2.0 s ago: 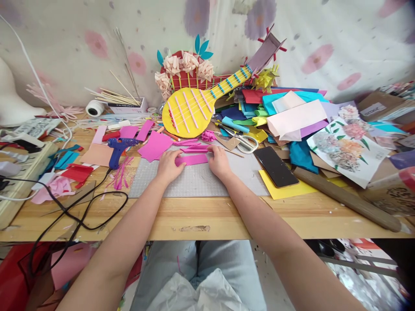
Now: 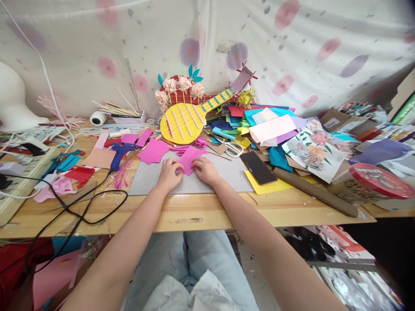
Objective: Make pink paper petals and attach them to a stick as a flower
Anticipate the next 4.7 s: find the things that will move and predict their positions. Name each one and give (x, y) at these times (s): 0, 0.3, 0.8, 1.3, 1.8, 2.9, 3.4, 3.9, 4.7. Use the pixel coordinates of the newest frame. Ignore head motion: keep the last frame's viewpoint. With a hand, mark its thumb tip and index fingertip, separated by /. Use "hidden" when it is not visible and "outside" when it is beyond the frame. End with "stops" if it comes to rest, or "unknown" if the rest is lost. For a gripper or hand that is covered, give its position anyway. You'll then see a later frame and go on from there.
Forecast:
right hand: (196, 168)/(191, 168) (194, 168)/(189, 169) (193, 170)/(192, 170) (191, 167)/(193, 169) (191, 166)/(193, 168) (191, 168)/(194, 165) (197, 167)/(194, 165) (203, 164)/(200, 160) (198, 169)/(191, 166)

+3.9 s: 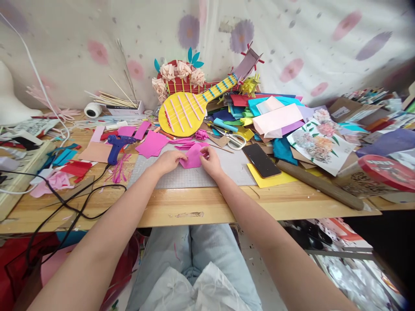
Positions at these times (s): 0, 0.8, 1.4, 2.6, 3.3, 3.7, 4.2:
pink paper piece with pointed ends: (193, 157) (183, 152) stops
left hand: (178, 159)/(188, 160) (185, 164)/(188, 162) (182, 163)/(183, 158) (184, 160)/(185, 155) (184, 161)/(186, 160) (186, 161)/(186, 161) (179, 163)/(186, 160)
right hand: (203, 157)/(201, 152) (198, 162)/(191, 159) (189, 165)/(190, 163) (189, 162)/(191, 163) (191, 162)/(190, 160) stops

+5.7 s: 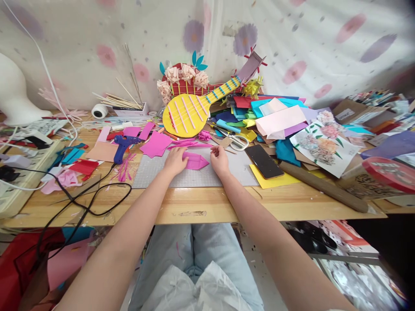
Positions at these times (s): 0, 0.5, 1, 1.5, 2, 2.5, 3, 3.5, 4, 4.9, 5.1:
pink paper piece with pointed ends: (195, 161) (196, 156) (195, 152) (196, 154) (196, 153) (196, 153) (197, 153) (197, 153) (197, 154) (196, 145) (194, 154)
left hand: (186, 158)/(188, 149) (190, 153)/(192, 150) (192, 151)/(191, 147) (188, 164)/(191, 161) (191, 161)/(190, 161) (192, 160)/(190, 162) (193, 160)/(194, 159) (190, 160)/(194, 159) (189, 155)/(190, 148) (185, 158)/(192, 149) (184, 162)/(191, 155)
right hand: (213, 155)/(211, 150) (213, 155)/(211, 149) (199, 161)/(194, 159) (198, 160)/(199, 161) (198, 159)/(200, 161) (199, 159)/(201, 160) (199, 158)/(201, 158) (204, 158)/(201, 156) (207, 158)/(203, 154) (210, 157)/(207, 151) (206, 159)/(201, 153)

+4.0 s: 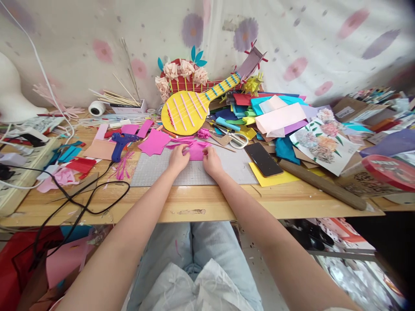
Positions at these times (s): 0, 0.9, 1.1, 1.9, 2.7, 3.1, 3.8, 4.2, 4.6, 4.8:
pink paper piece with pointed ends: (196, 152) (195, 143) (193, 152) stops
left hand: (188, 153)/(189, 146) (184, 157)/(191, 146) (183, 160)/(190, 153) (187, 160)/(187, 160) (187, 161)/(186, 159) (187, 161)/(189, 160) (188, 163)/(188, 160) (187, 162)/(188, 160) (187, 160)/(188, 157) (185, 159)/(186, 159)
right hand: (206, 157)/(202, 152) (210, 155)/(206, 149) (205, 158)/(200, 151) (195, 161)/(193, 156) stops

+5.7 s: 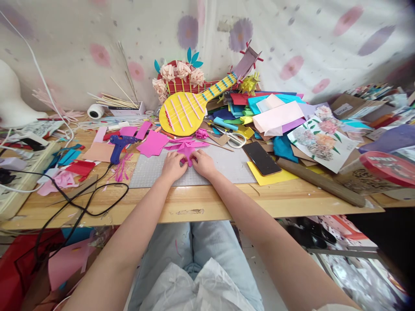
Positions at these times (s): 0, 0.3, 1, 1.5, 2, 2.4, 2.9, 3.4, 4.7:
left hand: (187, 162)/(187, 161) (187, 164)/(187, 161) (190, 164)/(187, 161) (191, 164)/(187, 161) (191, 165)/(187, 161) (190, 165)/(187, 161) (186, 161)/(187, 160) (181, 160)/(187, 160) (179, 160)/(181, 155)
right hand: (193, 159)/(190, 159) (194, 158)/(191, 157) (194, 158)/(191, 157) (193, 157)/(191, 156) (198, 156)/(200, 149) (193, 159)/(191, 159) (189, 161)/(190, 160) (188, 163)/(190, 160) (198, 155)/(195, 153)

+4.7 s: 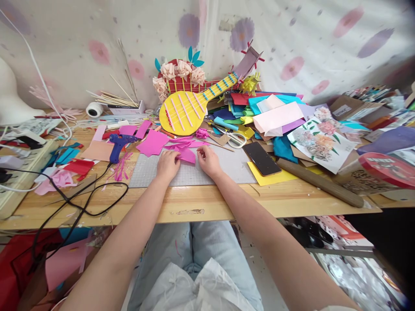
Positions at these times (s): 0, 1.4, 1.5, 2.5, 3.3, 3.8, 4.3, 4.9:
right hand: (198, 155)/(196, 152) (196, 161)/(196, 158) (196, 160)/(196, 158) (197, 158)/(196, 157) (193, 158)/(195, 158) (199, 160)/(196, 156) (201, 158)/(197, 153) (207, 154)/(206, 149)

